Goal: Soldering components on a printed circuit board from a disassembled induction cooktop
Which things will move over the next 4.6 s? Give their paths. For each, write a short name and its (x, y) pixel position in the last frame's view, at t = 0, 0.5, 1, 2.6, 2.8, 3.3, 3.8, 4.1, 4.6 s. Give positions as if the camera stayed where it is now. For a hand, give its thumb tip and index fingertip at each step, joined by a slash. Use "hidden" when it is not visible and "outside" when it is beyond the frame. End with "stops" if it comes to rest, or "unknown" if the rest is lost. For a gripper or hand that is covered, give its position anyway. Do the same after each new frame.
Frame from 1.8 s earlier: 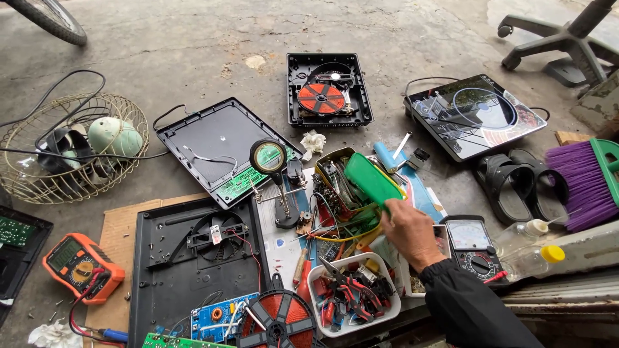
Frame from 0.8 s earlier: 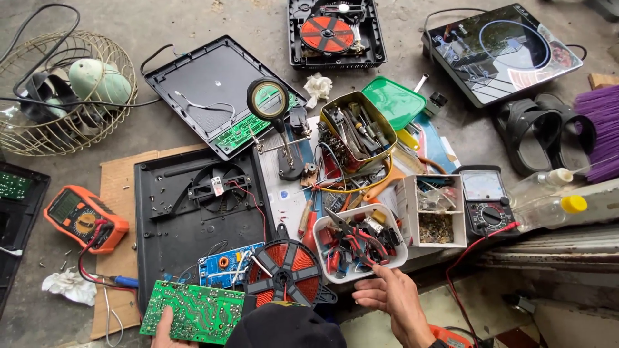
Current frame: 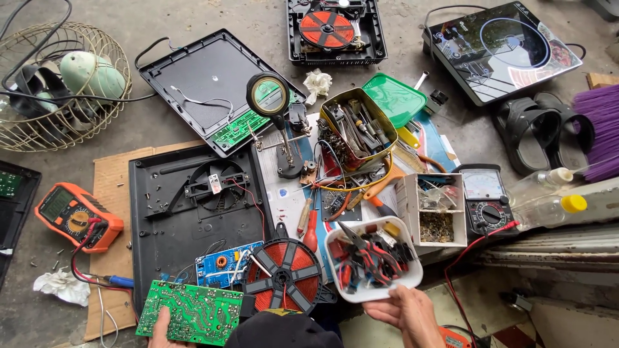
white plastic tub of pliers: (373, 259) (385, 290) (371, 255) (366, 251) stops
small dark component: hidden hidden hidden hidden hidden hidden (329, 196) (387, 203) (386, 245)
left hand: (162, 306)/(170, 311) (193, 324)/(161, 312) (161, 310)/(163, 312) (159, 312)/(161, 311) (159, 315)/(159, 311) (157, 310)/(158, 310) (159, 307)/(160, 311) stops
right hand: (391, 291)/(384, 296) (406, 327)/(395, 324) (390, 288)/(379, 295) (428, 298)/(424, 300) (425, 296)/(422, 298) (335, 207)/(328, 197) (335, 204)/(330, 190) (382, 218)/(383, 214) (381, 257)/(385, 242)

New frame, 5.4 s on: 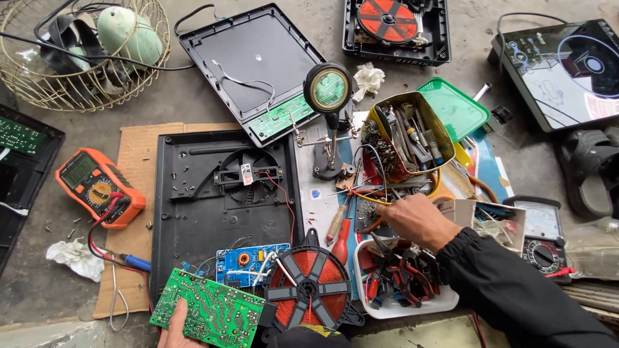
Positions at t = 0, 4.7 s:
large green circuit board: (208, 308) (200, 319)
right hand: (390, 211)/(394, 217) (437, 301)/(444, 313)

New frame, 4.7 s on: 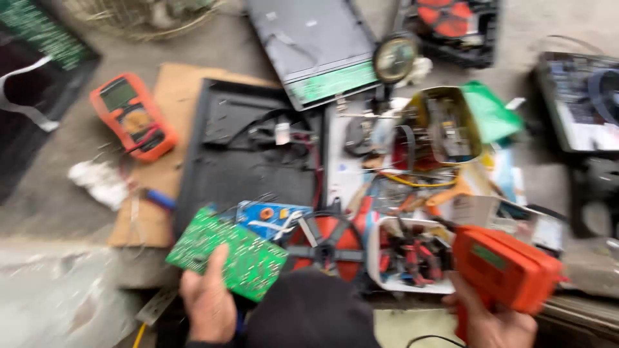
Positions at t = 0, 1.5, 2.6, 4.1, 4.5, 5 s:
orange soldering gun: (503, 271) (462, 217) stops
left hand: (222, 247)/(215, 240) (219, 245)/(197, 237) (221, 243)/(205, 238) stops
right hand: (456, 274)/(460, 286) (436, 232)/(437, 231) (435, 229)/(433, 231) (436, 232)/(433, 236) (439, 234)/(436, 242) (437, 230)/(435, 236)

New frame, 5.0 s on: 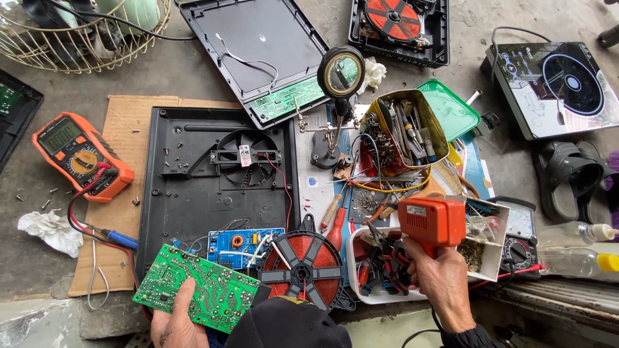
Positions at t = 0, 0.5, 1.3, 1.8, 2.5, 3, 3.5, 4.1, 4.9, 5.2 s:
orange soldering gun: (431, 222) (438, 224) (445, 230) (434, 230) (431, 229) (431, 218) (426, 215) (431, 218) (433, 218) (429, 213)

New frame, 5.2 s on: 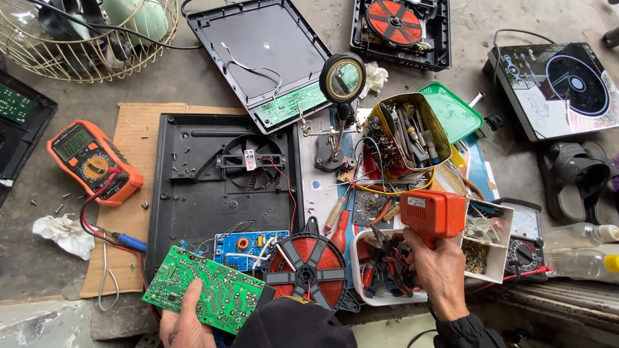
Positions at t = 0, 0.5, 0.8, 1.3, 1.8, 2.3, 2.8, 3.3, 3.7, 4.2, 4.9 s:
orange soldering gun: (432, 215) (437, 227) (443, 221) (436, 214) (436, 214) (435, 218) stops
right hand: (409, 232)/(410, 235) (413, 245)/(413, 251) (416, 239)/(416, 243) (411, 231)/(414, 228) (411, 232)/(412, 230) (410, 236)/(411, 235) (412, 237)/(414, 235) (410, 234)/(410, 236) (410, 234)/(410, 234) (409, 234)/(411, 232) (410, 239)/(411, 242)

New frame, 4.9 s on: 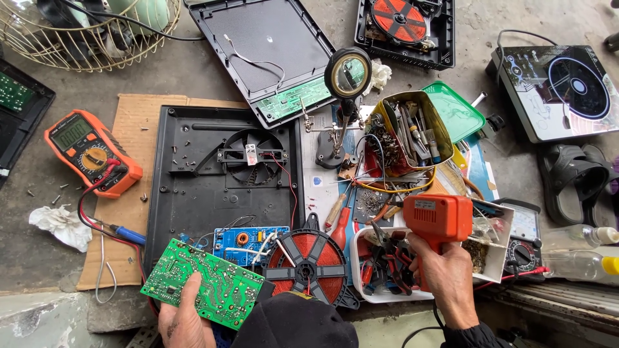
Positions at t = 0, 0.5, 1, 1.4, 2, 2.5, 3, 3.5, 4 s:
orange soldering gun: (437, 218) (437, 214) (436, 214) (436, 213) (436, 215) (437, 213) (439, 215) (466, 236) (446, 262)
left hand: (194, 275)/(176, 267) (195, 274)/(178, 266) (195, 274)/(179, 267) (195, 273)/(178, 265) (196, 275)/(180, 265) (195, 274)/(178, 266) (195, 273)/(180, 264) (196, 274)/(187, 274) (191, 286)/(172, 273)
right hand: (412, 236)/(413, 240) (412, 232)/(414, 231) (412, 232)/(412, 232) (412, 232)/(413, 230) (411, 233)/(412, 232) (412, 230)/(413, 231) (414, 232)/(415, 233) (433, 251)/(438, 241) (406, 284)/(407, 274)

